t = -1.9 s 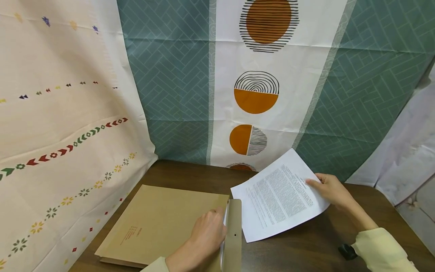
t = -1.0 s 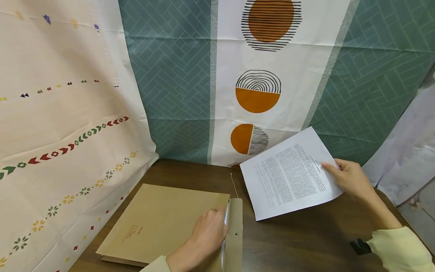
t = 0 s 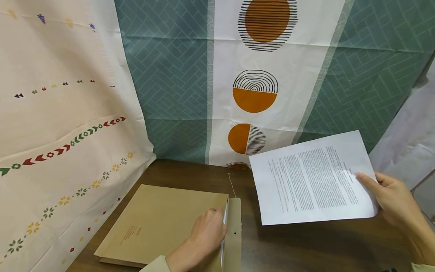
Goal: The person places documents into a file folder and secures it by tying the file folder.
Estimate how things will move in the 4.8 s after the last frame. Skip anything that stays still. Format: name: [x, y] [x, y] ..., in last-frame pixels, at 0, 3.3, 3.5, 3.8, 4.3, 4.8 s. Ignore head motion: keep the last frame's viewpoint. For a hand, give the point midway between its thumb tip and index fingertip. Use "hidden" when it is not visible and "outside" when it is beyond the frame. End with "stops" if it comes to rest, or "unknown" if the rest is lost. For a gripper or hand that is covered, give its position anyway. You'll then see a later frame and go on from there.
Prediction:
white printed document: [312, 181] [268, 238] [268, 239] [264, 237] [253, 237] [247, 238]
right hand: [354, 175] [297, 247] [295, 248] [291, 246] [279, 248] [264, 246]

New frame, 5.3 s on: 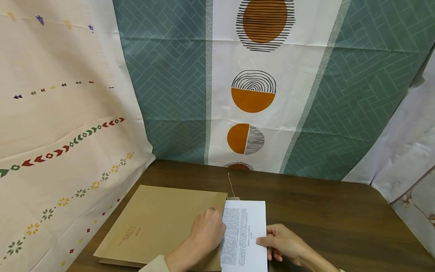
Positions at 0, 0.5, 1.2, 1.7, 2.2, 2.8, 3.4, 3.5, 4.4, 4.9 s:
white printed document: [242, 236] [239, 236] [234, 235] [231, 236] [229, 236] [227, 234] [223, 232] [223, 232] [222, 216] [222, 216]
right hand: [254, 242] [250, 243] [241, 239] [236, 240] [231, 235] [226, 235] [221, 235] [221, 236] [235, 215] [242, 200]

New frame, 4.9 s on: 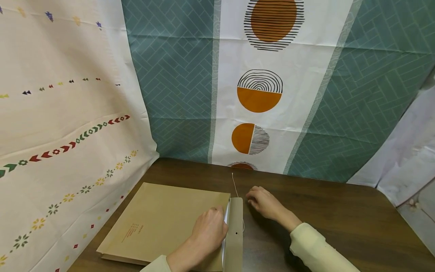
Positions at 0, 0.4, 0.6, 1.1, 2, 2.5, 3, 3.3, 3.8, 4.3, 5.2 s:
brown string-tie file folder: [171, 227] [171, 226] [170, 225] [169, 225] [171, 227] [172, 227] [171, 227] [172, 228] [179, 228] [206, 225] [208, 228]
left hand: [218, 223] [217, 223] [216, 222] [216, 221] [219, 224] [220, 225] [221, 232] [207, 248] [213, 249] [241, 240] [248, 227]
right hand: [246, 201] [240, 197] [240, 199] [254, 207] [267, 215] [266, 216] [262, 233] [273, 229] [270, 218] [266, 214] [259, 222]

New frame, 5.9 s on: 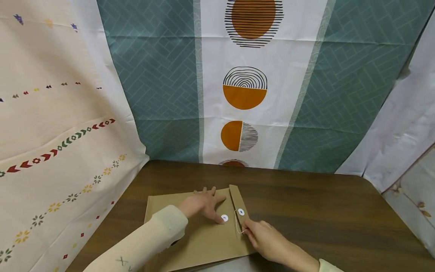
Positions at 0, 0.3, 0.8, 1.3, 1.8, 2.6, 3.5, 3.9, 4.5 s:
brown string-tie file folder: [198, 229] [198, 233] [206, 239] [224, 239] [235, 239] [252, 237] [257, 236] stops
left hand: [223, 210] [219, 211] [219, 211] [219, 219] [227, 218] [229, 212] [233, 213] [237, 213] [237, 213]
right hand: [242, 233] [247, 235] [254, 241] [265, 223] [266, 219] [269, 214] [274, 211] [280, 207] [273, 215]

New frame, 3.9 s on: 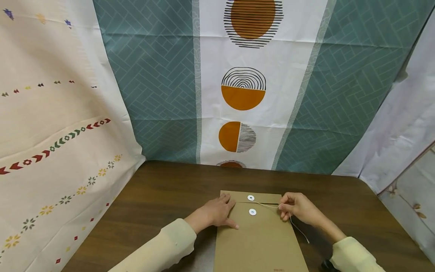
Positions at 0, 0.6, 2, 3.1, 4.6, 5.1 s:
right hand: [278, 209] [271, 217] [262, 211] [263, 219] stops

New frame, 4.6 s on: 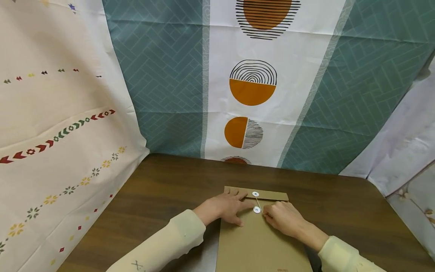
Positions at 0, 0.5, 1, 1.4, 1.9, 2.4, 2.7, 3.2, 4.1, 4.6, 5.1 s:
left hand: [247, 216] [254, 213] [256, 214] [255, 214] [253, 214] [245, 210] stops
right hand: [267, 218] [269, 217] [268, 219] [263, 222] [253, 220] [247, 213] [248, 208] [249, 202] [250, 193] [255, 193] [264, 198]

